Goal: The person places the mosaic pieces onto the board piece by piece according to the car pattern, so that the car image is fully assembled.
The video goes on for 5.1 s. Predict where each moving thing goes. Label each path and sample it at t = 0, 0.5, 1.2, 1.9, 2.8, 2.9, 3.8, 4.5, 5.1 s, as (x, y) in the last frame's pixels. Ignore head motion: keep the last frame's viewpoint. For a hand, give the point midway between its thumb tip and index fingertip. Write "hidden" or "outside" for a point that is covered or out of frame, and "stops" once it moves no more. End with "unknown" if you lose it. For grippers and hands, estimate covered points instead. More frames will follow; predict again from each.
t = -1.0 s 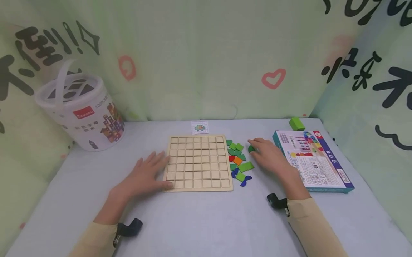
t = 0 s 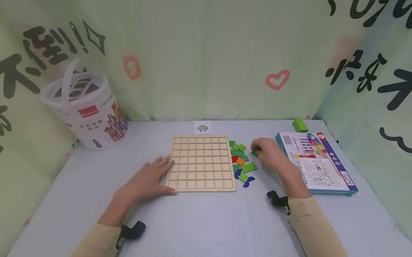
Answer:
dark green quarter-circle tile: (255, 153) (220, 150) (192, 152) stops
light green square tile: (243, 148) (243, 148) (243, 148) (243, 148) (243, 145) (243, 146) (217, 146) (201, 152) (201, 152)
right hand: (257, 151) (225, 148) (198, 148) (199, 152) (244, 145) (246, 145) (223, 143) (206, 150) (223, 149)

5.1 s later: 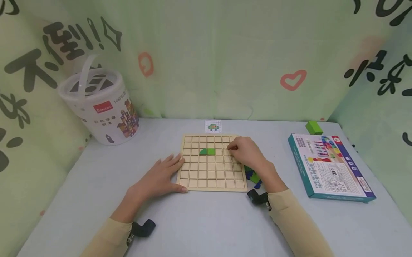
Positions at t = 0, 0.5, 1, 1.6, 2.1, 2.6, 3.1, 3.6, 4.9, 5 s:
light green square tile: (247, 147) (247, 146) (243, 143) (219, 151) (219, 152) (219, 151) (219, 151) (219, 151) (249, 147) (249, 148)
right hand: (234, 149) (252, 145) (248, 141) (225, 148) (228, 152) (245, 138) (243, 140) (225, 149) (255, 144) (254, 143)

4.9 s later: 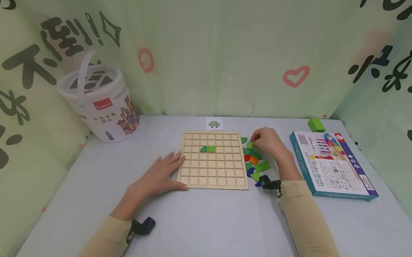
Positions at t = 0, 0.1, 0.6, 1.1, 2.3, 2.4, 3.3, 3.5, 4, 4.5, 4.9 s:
dark green quarter-circle tile: (244, 140) (244, 140) (245, 142) (236, 140) (219, 149) stops
dark green quarter-circle tile: (247, 151) (247, 151) (247, 151) (247, 151) hidden hidden (246, 151) (246, 152) (246, 152) (225, 148) (198, 153)
right hand: (256, 142) (255, 140) (250, 142) (241, 137) (228, 147) (233, 145) (249, 151) (249, 152) (250, 153) (229, 147) (204, 151)

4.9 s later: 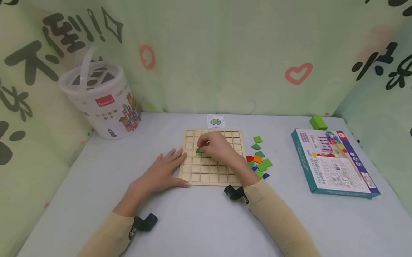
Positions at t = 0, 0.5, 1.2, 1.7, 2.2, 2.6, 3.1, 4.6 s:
light green square tile: (257, 139) (257, 139) (258, 140) (258, 140) (247, 139) (214, 148) (205, 153) (205, 153)
right hand: (205, 149) (203, 153) (247, 139) (264, 139) (252, 138) (221, 147) (211, 151) (260, 157)

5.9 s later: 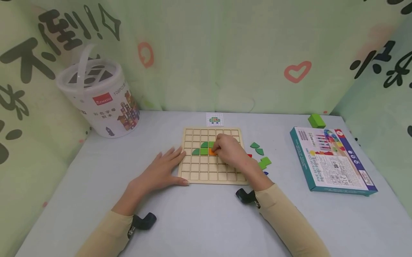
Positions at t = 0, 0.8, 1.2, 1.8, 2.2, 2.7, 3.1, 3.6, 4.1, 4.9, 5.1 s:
red quarter-circle tile: (250, 156) (248, 157) (249, 155) (225, 150) (221, 151) stops
dark green quarter-circle tile: (254, 145) (254, 145) (254, 145) (254, 145) (254, 145) (254, 145) (254, 146) (253, 146) (238, 148) (229, 152) (229, 152)
right hand: (219, 150) (251, 155) (253, 156) (229, 148) (223, 147) (226, 153) (248, 143) (257, 145) (241, 144) (233, 151) (233, 152)

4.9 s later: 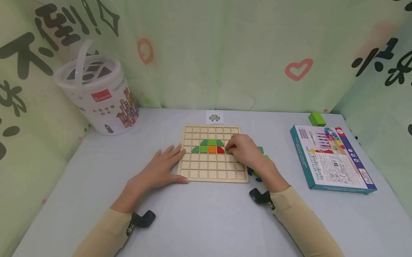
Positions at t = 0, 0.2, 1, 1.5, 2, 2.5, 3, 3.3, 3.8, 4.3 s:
dark green quarter-circle tile: (261, 149) (261, 149) (257, 147) (230, 148) (196, 155) stops
right hand: (232, 149) (232, 150) (263, 147) (233, 148) (202, 153) (200, 155) (200, 158) (200, 158) (204, 159) (215, 152)

